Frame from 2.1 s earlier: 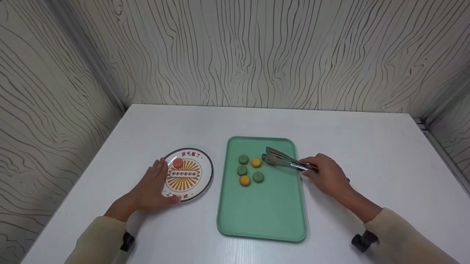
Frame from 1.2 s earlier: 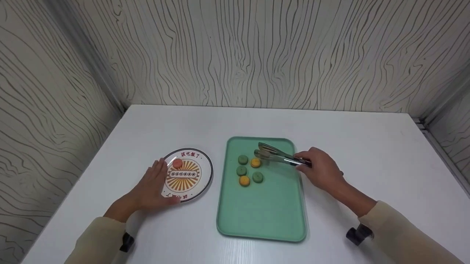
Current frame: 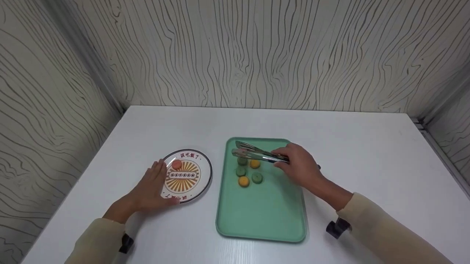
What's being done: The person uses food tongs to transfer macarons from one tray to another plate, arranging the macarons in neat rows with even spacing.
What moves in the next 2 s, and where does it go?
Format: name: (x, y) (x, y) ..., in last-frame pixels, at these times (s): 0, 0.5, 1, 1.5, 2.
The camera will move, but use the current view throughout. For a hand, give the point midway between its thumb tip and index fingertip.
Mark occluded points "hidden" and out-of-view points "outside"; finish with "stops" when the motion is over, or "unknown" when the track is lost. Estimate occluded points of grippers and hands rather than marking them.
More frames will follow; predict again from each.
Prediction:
metal food tongs: (267, 156) (254, 153) (243, 153) (233, 153) (224, 153)
pink macaron: (243, 150) (230, 148) (219, 148) (209, 150) (202, 151)
right hand: (278, 166) (264, 162) (254, 162) (244, 163) (235, 163)

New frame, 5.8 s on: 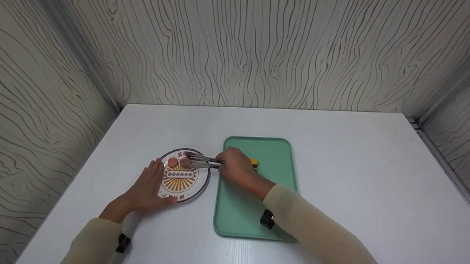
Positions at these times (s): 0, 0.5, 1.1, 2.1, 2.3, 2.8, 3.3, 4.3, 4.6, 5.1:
metal food tongs: (214, 163) (221, 164) (223, 163) (234, 165) (239, 165) (253, 171) (267, 173) (283, 180) stops
right hand: (225, 171) (231, 170) (230, 170) (244, 172) (250, 173) (264, 180) (278, 181) (295, 188) stops

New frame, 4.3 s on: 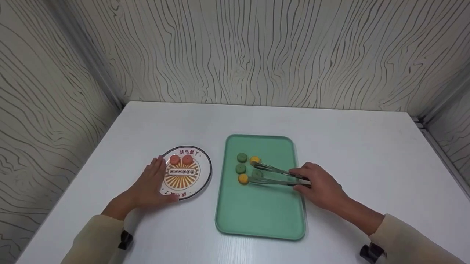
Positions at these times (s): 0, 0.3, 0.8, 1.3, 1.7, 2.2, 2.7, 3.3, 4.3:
metal food tongs: (286, 178) (285, 178) (285, 178) (287, 179) (287, 179) (287, 178) (287, 175) (284, 169) (280, 152)
green macaron: (257, 175) (257, 175) (257, 175) (257, 175) (257, 175) (257, 175) (257, 173) (253, 167) (248, 148)
right hand: (297, 187) (296, 186) (296, 186) (296, 187) (297, 188) (297, 187) (298, 184) (295, 179) (290, 162)

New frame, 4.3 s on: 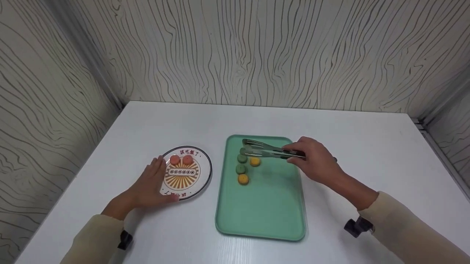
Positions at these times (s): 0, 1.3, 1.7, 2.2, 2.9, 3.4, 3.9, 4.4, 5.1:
metal food tongs: (280, 153) (243, 153) (237, 153) (229, 156) (228, 157) stops
green macaron: (248, 149) (215, 153) (210, 151) (202, 157) (202, 157) (201, 157) (198, 158) stops
right hand: (291, 163) (253, 163) (248, 161) (239, 164) (237, 164) (235, 165) stops

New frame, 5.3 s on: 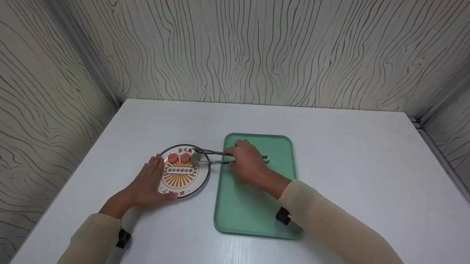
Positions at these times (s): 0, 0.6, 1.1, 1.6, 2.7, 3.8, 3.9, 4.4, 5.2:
metal food tongs: (225, 158) (231, 154) (232, 158) (240, 162) (268, 162) (282, 161) stops
right hand: (233, 164) (240, 161) (241, 165) (251, 169) (277, 169) (291, 169) (291, 170) (289, 171) (288, 173)

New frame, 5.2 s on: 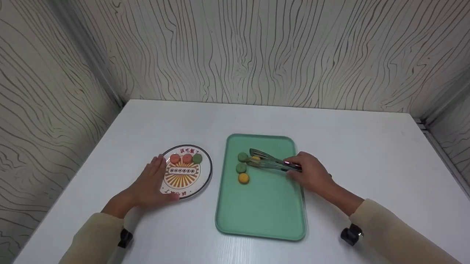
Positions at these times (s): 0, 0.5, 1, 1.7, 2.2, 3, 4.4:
metal food tongs: (281, 164) (281, 164) (281, 164) (280, 164) (281, 163) (272, 159) (231, 164)
yellow macaron: (256, 159) (255, 158) (254, 158) (254, 159) (254, 157) (245, 153) (206, 160)
right hand: (291, 174) (290, 174) (290, 175) (290, 175) (290, 173) (282, 169) (243, 174)

